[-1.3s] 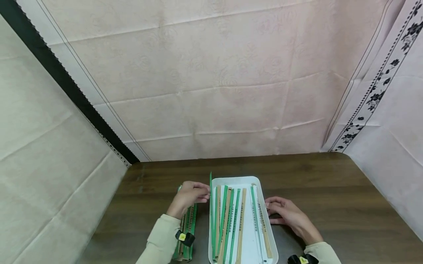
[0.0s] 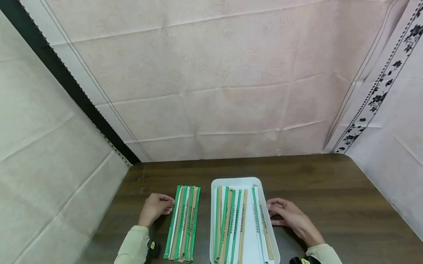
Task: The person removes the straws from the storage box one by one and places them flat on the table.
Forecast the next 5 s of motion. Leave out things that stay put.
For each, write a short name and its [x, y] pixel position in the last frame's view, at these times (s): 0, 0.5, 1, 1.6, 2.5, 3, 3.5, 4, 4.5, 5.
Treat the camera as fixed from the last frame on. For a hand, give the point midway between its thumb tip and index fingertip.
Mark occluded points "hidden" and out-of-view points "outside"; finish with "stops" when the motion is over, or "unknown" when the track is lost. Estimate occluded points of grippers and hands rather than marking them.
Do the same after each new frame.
tan wrapped straw: [243, 227] [243, 227] [243, 227] [243, 227] [228, 212] [194, 210] [182, 218] stops
left hand: [172, 202] [185, 188] [224, 190] [242, 211] [225, 194] [193, 193] [181, 204] [181, 203] [201, 190] [228, 208]

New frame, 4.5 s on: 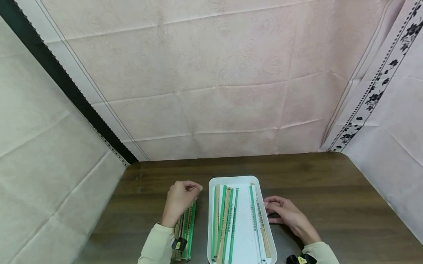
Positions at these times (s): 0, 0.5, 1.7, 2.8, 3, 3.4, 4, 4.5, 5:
green wrapped straw: [228, 224] [228, 224] [226, 224] [203, 210] [188, 211] [163, 218] [167, 221] stops
left hand: [199, 189] [226, 206] [227, 203] [202, 186] [186, 187] [165, 196] [167, 199] [170, 192] [208, 184]

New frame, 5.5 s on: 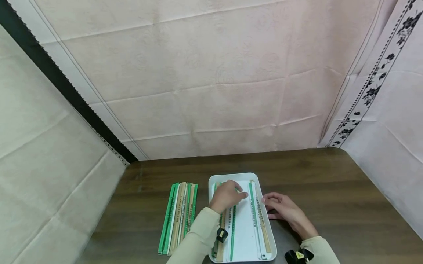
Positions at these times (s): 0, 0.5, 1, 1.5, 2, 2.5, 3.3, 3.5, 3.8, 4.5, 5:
white wrapped straw: [255, 219] [255, 219] [246, 218] [237, 219] [227, 209] [197, 206] [166, 215] stops
left hand: [241, 193] [248, 200] [243, 201] [237, 202] [224, 188] [194, 186] [168, 198] [168, 200] [169, 199] [202, 183] [228, 195]

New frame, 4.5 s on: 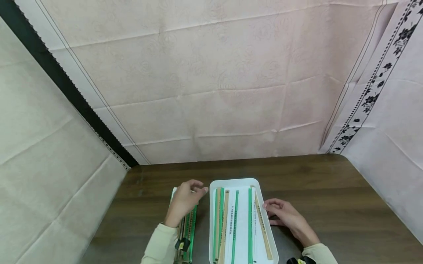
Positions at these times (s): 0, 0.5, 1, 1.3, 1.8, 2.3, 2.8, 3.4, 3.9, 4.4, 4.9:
white wrapped straw: [231, 226] [231, 226] [231, 225] [230, 225] [228, 217] [210, 213] [174, 216] [172, 221] stops
left hand: [203, 187] [229, 199] [231, 208] [230, 209] [227, 194] [205, 191] [174, 196] [173, 201] [178, 193] [214, 191] [235, 200]

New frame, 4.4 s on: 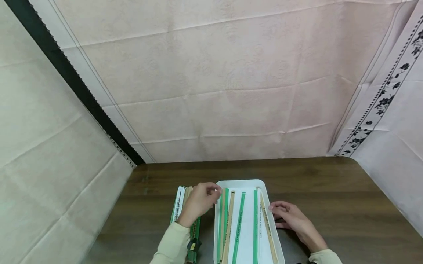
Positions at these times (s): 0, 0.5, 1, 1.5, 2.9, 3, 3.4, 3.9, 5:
green wrapped straw: [239, 228] [239, 228] [238, 229] [237, 228] [175, 215] [174, 217] [178, 221] stops
left hand: [219, 191] [240, 201] [240, 207] [238, 212] [177, 196] [175, 197] [178, 203] [181, 198] [247, 201]

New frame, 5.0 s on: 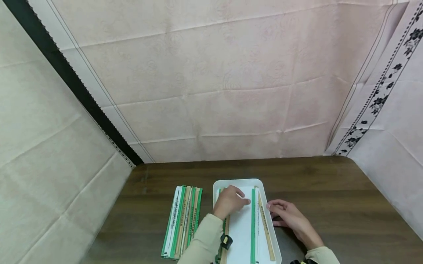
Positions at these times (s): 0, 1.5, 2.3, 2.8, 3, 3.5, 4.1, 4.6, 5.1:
green wrapped straw: [253, 227] [235, 215] [189, 211] [185, 220] stops
white wrapped straw: [258, 225] [258, 225] [258, 225] [258, 225] [258, 225] [258, 225] [258, 225] [253, 224] [249, 224]
left hand: [245, 200] [235, 198] [187, 193] [185, 204] [184, 204] [207, 194] [241, 199] [250, 209] [248, 210]

